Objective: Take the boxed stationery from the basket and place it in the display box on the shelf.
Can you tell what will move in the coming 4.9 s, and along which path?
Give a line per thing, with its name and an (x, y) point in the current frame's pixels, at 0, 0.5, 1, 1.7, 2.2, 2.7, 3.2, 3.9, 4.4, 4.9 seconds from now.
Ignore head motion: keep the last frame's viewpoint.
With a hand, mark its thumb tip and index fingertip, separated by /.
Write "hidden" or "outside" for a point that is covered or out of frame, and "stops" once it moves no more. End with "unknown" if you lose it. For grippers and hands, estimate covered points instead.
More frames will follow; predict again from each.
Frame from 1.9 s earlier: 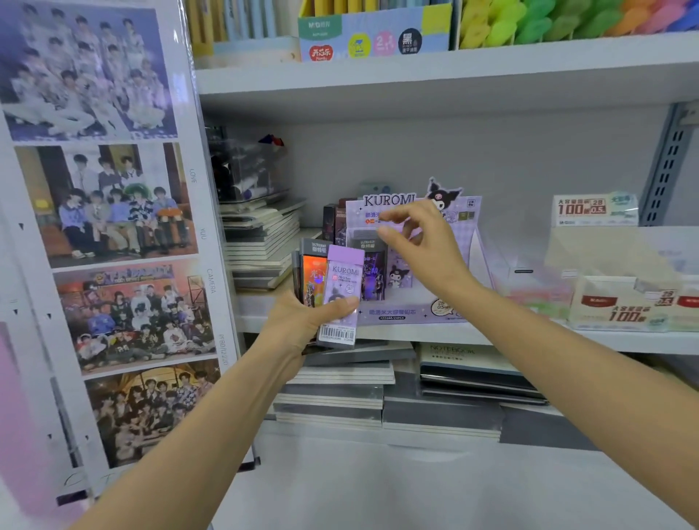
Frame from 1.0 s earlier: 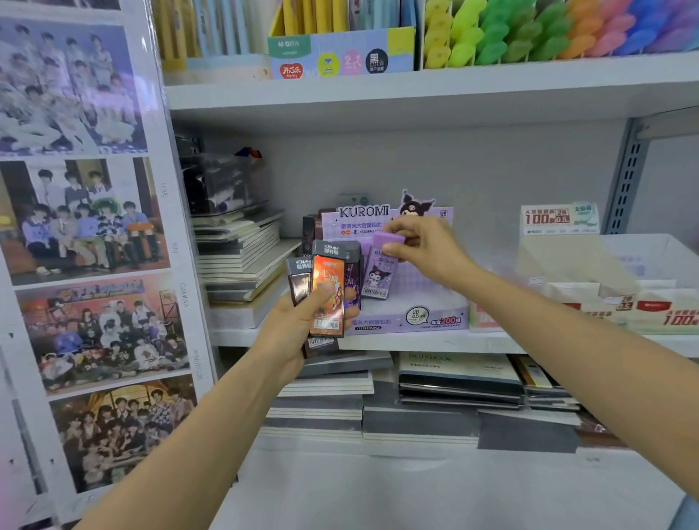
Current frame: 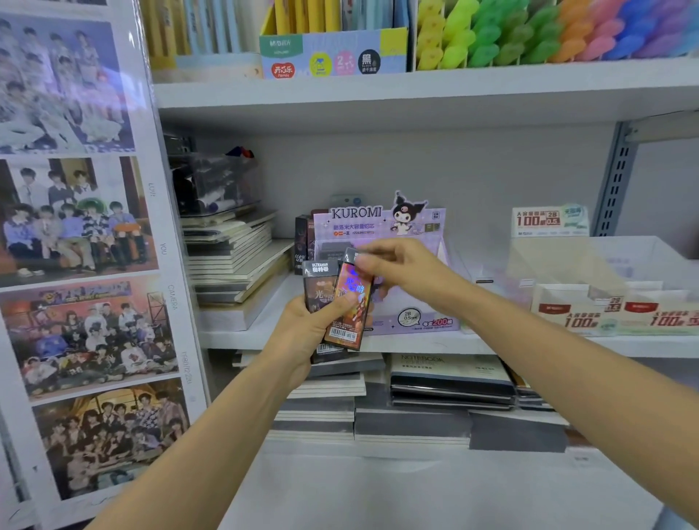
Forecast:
orange pencil lead box with grey cap: (351, 301) (431, 266) (412, 253) (401, 262) (401, 262) (401, 262) hidden hidden hidden hidden
dark brown pencil lead box: (322, 297) (351, 317) (326, 308) (345, 313) (379, 303) (414, 264) (400, 268) (396, 266) hidden hidden
left hand: (356, 295)/(357, 289) (364, 297)/(374, 305) (338, 297)/(348, 290) (357, 304)/(361, 302) (391, 295)/(383, 287) (383, 357)/(386, 313) (374, 359)/(385, 316) outside outside outside
right hand: (358, 262)/(353, 256) (425, 248)/(419, 237) (409, 236)/(404, 223) (405, 249)/(399, 242) (385, 268)/(379, 275) (427, 242)/(419, 239) (403, 249)/(398, 235) outside outside outside

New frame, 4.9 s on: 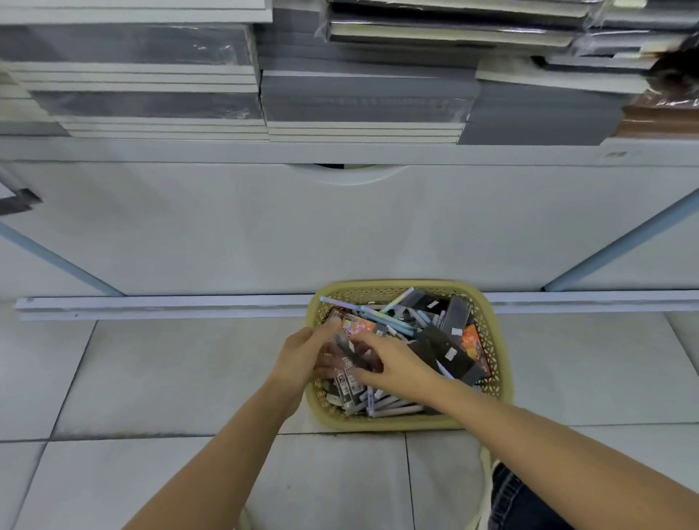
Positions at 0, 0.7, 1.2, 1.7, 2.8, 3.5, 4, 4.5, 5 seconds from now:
purple Kuromi pencil lead box: hidden (335, 357) (307, 338) (385, 324) (366, 317) (303, 275) (174, 202) hidden hidden
orange pencil lead box with grey cap: (356, 326) (356, 326) (362, 326) (399, 333) (382, 320) hidden hidden hidden hidden
dark purple holographic pencil lead box: hidden hidden hidden hidden (409, 338) (390, 287) (329, 248) hidden hidden
dark brown holographic pencil lead box: hidden hidden hidden hidden hidden (328, 265) (240, 199) outside hidden
left hand: (342, 323)/(344, 338) (348, 352)/(351, 353) (316, 327)/(321, 328) (404, 343)/(404, 344) (385, 331)/(390, 324) (350, 276)/(354, 273) (244, 178)/(251, 185) unknown
right hand: (348, 368)/(344, 347) (356, 316)/(355, 313) (374, 322)/(372, 312) (426, 296)/(432, 306) (385, 319)/(389, 300) (386, 237)/(381, 236) (341, 219)/(366, 202) unknown

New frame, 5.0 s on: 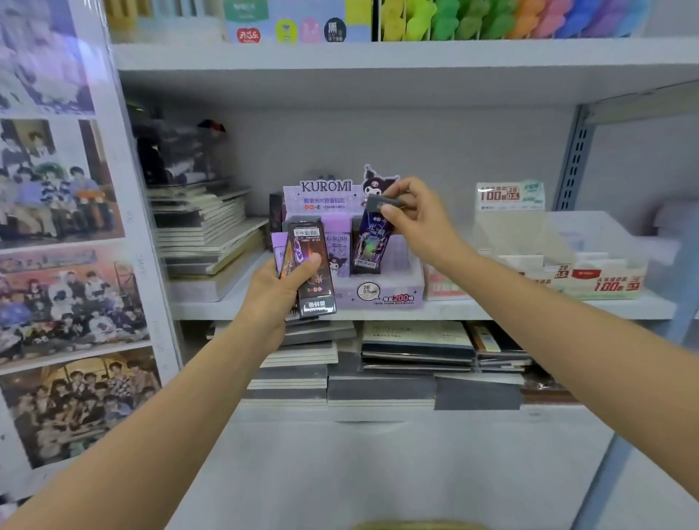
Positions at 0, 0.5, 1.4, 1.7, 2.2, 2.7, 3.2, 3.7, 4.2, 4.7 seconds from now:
purple Kuromi pencil lead box: (280, 254) (285, 253) (307, 254) (304, 263) (326, 248) (310, 255) (320, 250) (323, 254) (330, 261) (335, 267)
orange pencil lead box with grey cap: (288, 257) (289, 252) (320, 251) (330, 270) (359, 253) (343, 258) (348, 249) (352, 248) (400, 209) (410, 229)
dark brown holographic pencil lead box: (312, 269) (312, 269) (338, 275) (374, 255) (404, 306) (418, 202) (400, 236) (400, 247) (400, 247) hidden
left hand: (319, 258)/(319, 256) (324, 261)/(321, 256) (350, 269)/(339, 259) (350, 277)/(341, 274) (365, 278)/(353, 265) (339, 268)/(337, 256) (346, 265)/(342, 250) (353, 267)/(344, 250) (340, 252)/(344, 245) (346, 263)/(342, 257)
right hand: (383, 211)/(385, 200) (379, 215)/(377, 206) (346, 224)/(355, 201) (386, 221)/(386, 205) (375, 291)/(361, 275) (428, 188)/(438, 174) (404, 228)/(402, 214) (397, 216)/(396, 212) (410, 190)/(407, 179) (399, 213)/(394, 201)

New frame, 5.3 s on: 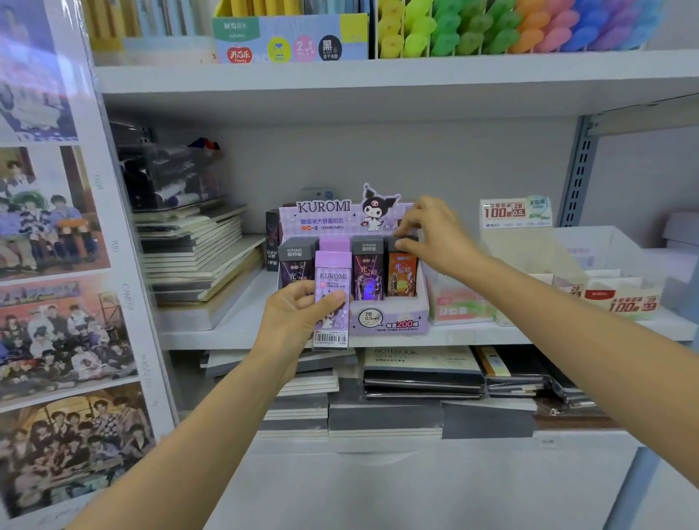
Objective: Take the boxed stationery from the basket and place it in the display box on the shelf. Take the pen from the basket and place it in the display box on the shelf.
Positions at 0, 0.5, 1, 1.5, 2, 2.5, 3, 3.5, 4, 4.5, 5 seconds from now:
purple Kuromi pencil lead box: (332, 298) (346, 297) (343, 260) (335, 269) (329, 269) stops
pale pink pen: hidden hidden hidden hidden hidden hidden hidden outside outside outside (418, 498)
left hand: (345, 296)/(339, 287) (359, 294)/(352, 284) (314, 357)/(312, 304) (308, 361)/(312, 307) (310, 377)/(311, 333) outside outside outside outside outside outside
right hand: (397, 239)/(397, 233) (342, 263)/(336, 252) (340, 236)/(337, 222) (321, 251)/(320, 228) (341, 310)/(338, 296) outside outside outside outside outside (422, 486)/(410, 478)

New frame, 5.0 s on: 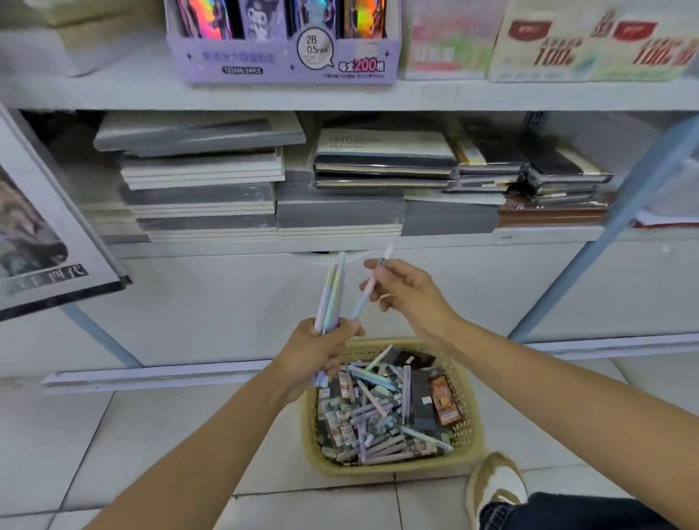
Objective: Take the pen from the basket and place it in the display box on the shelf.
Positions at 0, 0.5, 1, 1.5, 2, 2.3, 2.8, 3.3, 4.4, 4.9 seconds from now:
bunch of pastel pens: (329, 311) (332, 12) outside outside outside outside outside outside outside outside
pale pink pen: (371, 284) (423, 43) (443, 11) outside outside outside outside hidden outside outside
left hand: (358, 320)/(360, 336) (367, 119)/(379, 129) (330, 21)/(324, 44) outside outside outside outside outside outside outside
right hand: (376, 273)/(365, 269) outside outside outside outside outside outside outside outside outside

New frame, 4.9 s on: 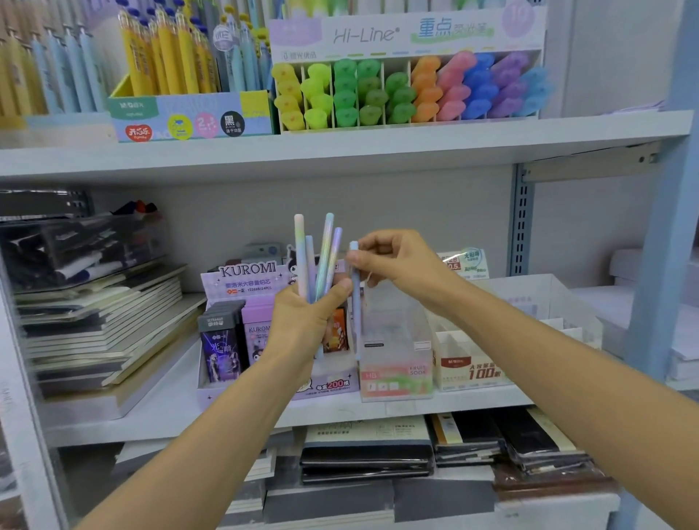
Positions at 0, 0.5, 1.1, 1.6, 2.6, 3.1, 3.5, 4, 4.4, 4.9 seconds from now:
bunch of pastel pens: (315, 279) (305, 294) (302, 304) (301, 305) (298, 305) (299, 309) (312, 311) (264, 309) (272, 294) (315, 285)
pastel blue pen: (356, 297) (368, 288) (366, 297) (362, 293) (365, 296) (362, 304) (360, 306) (360, 306) (360, 306) hidden
purple and yellow gradient pen: (332, 266) (320, 284) (318, 291) (318, 292) (317, 293) (316, 296) (330, 319) (338, 305) (338, 298) (369, 318)
left hand: (346, 277)/(339, 287) (322, 288)/(327, 299) (318, 295)/(325, 307) (319, 298)/(326, 310) (318, 301)/(324, 316) (315, 301)/(326, 312) (327, 305)/(344, 315) (289, 297)/(298, 307) (304, 282)/(309, 301) (341, 280)/(336, 295)
right hand: (348, 257)/(347, 256) (379, 259)/(373, 253) (373, 257)/(372, 257) (377, 251)/(378, 250) (372, 257)/(383, 257) (369, 272)/(373, 273) (342, 265)/(340, 263) (386, 297)/(374, 291) (371, 316)/(359, 309) (340, 267)/(338, 270)

